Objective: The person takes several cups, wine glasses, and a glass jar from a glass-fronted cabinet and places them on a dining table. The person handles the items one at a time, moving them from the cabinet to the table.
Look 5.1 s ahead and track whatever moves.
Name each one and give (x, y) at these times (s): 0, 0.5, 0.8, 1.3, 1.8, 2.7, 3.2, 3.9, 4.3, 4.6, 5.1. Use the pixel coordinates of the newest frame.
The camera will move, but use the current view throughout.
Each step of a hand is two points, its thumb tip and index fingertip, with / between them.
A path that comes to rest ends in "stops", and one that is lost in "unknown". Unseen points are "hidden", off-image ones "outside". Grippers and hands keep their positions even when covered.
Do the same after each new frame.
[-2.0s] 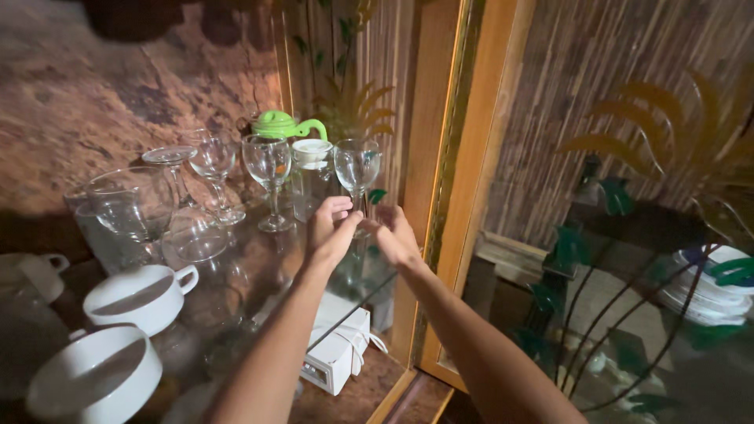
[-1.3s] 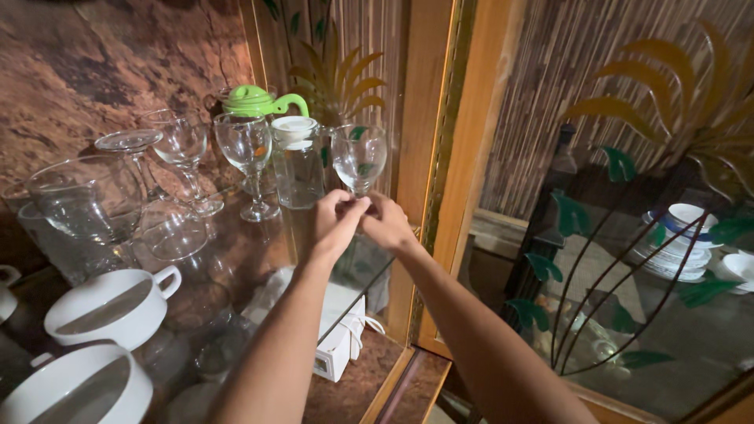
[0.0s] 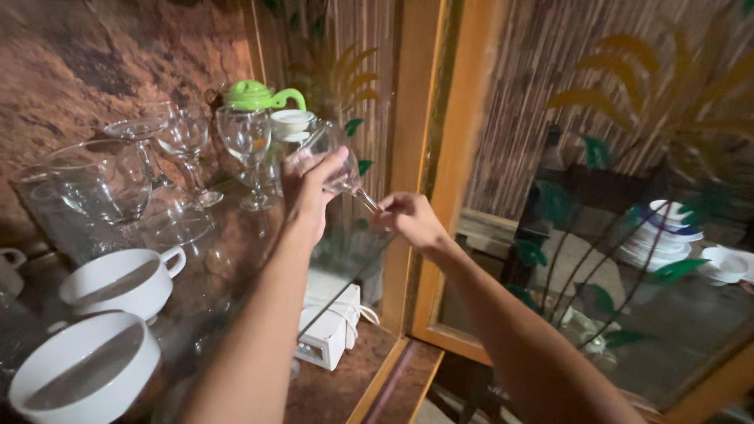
clear stemmed wine glass: (337, 172) (403, 174) (493, 157) outside outside outside outside outside outside outside outside
left hand: (340, 154)/(310, 145) (386, 146)/(378, 166) (506, 110)/(457, 173) outside outside outside outside outside outside outside outside
right hand: (382, 218)/(378, 212) (482, 159)/(483, 150) (651, 149)/(662, 138) outside outside unknown

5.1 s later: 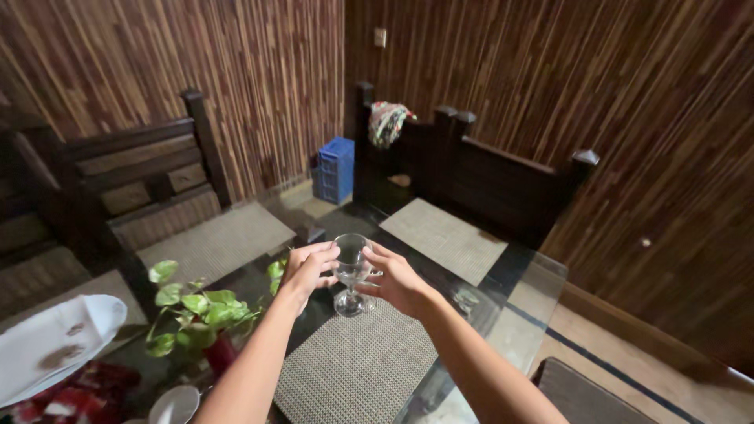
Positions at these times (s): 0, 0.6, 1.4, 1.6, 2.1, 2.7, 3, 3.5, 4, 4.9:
clear stemmed wine glass: (350, 269) (355, 280) (358, 278) (356, 277) (347, 288) (347, 288) (347, 288) (347, 288) hidden hidden
left hand: (335, 247)/(339, 243) (346, 262)/(348, 258) (347, 261)/(349, 259) (345, 260)/(343, 260) (316, 231)/(316, 233) (240, 175)/(243, 191) (193, 208)/(186, 222) unknown
right hand: (367, 253)/(358, 242) (367, 263)/(365, 267) (367, 260)/(368, 264) (367, 256)/(368, 264) (357, 215)/(358, 229) (346, 160)/(348, 182) (329, 161)/(331, 188) unknown

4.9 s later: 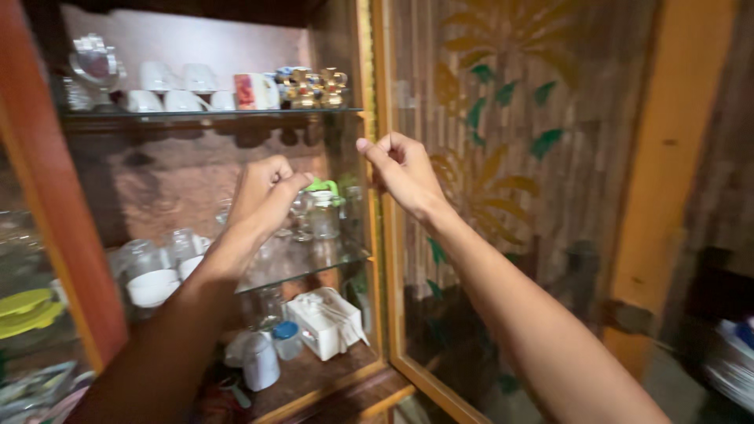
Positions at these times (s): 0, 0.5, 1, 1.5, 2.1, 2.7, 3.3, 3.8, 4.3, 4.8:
left hand: (305, 177)/(294, 190) (289, 176)/(285, 186) (234, 183)/(227, 184) (212, 140)/(204, 141) (218, 137)/(213, 137) (241, 146)/(238, 145) (271, 168)/(269, 166) (292, 196)/(288, 194) (318, 214)/(315, 216) (325, 222)/(321, 218)
right hand: (367, 144)/(380, 166) (347, 133)/(355, 152) (313, 152)/(310, 163) (296, 118)/(302, 131) (302, 112)/(305, 123) (313, 113)/(315, 124) (315, 146)/(317, 154) (320, 196)/(322, 199) (334, 220)/(338, 222) (338, 227)/(347, 224)

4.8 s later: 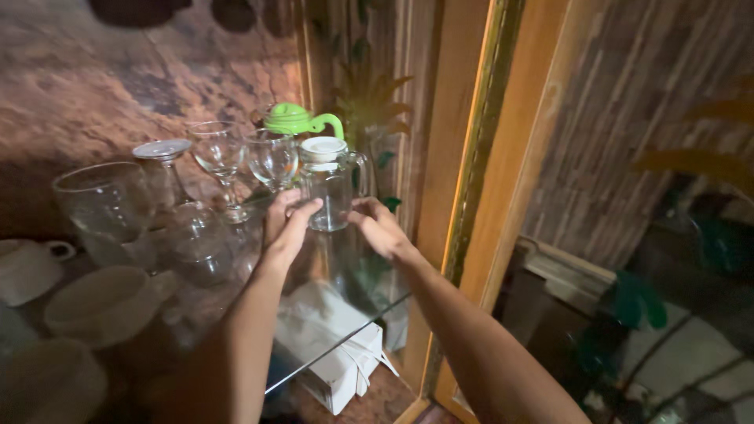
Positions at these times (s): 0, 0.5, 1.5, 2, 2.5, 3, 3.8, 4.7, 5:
glass jar with white lid and handle: (326, 185) (337, 197) (372, 209) (514, 282) hidden hidden hidden hidden hidden
left hand: (318, 206)/(306, 194) (342, 213)/(320, 189) (377, 215)/(365, 207) (508, 280)/(482, 231) unknown
right hand: (348, 216)/(357, 204) (353, 221)/(369, 194) (381, 230)/(414, 212) (557, 286)/(572, 286) unknown

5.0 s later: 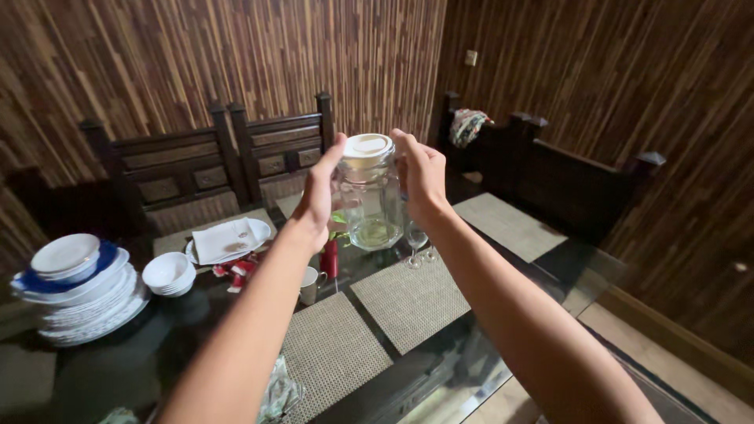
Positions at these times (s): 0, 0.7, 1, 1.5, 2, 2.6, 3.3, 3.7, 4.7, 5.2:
glass jar with white lid and handle: (371, 193) (387, 228) (393, 236) (395, 246) (394, 252) (398, 254) (399, 257) (393, 260) stops
left hand: (337, 140)/(364, 157) (373, 199)/(385, 204) (380, 211)/(392, 214) (386, 225)/(388, 222) (381, 235)/(381, 232) (389, 239)/(384, 236) (393, 239)/(387, 235) (388, 216)/(386, 215) (362, 144)/(359, 149) (327, 152)/(305, 165)
right hand: (400, 134)/(403, 162) (398, 193)/(400, 204) (403, 209)/(408, 215) (401, 222)/(407, 227) (396, 226)/(397, 226) (398, 229)/(398, 228) (402, 231)/(400, 230) (403, 215)/(403, 213) (386, 121)/(392, 138) (390, 122)/(391, 146)

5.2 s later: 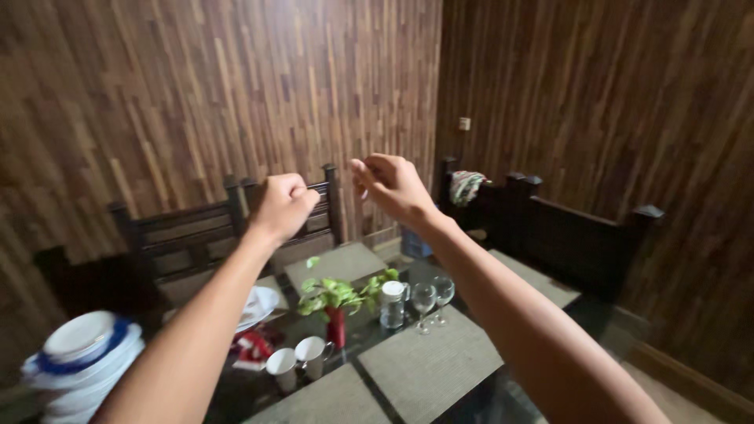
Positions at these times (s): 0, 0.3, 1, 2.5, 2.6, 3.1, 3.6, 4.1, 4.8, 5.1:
left hand: (311, 195)/(294, 206) (285, 213)/(263, 225) outside unknown
right hand: (352, 166)/(357, 183) (336, 182)/(344, 206) (46, 328)/(95, 334) unknown

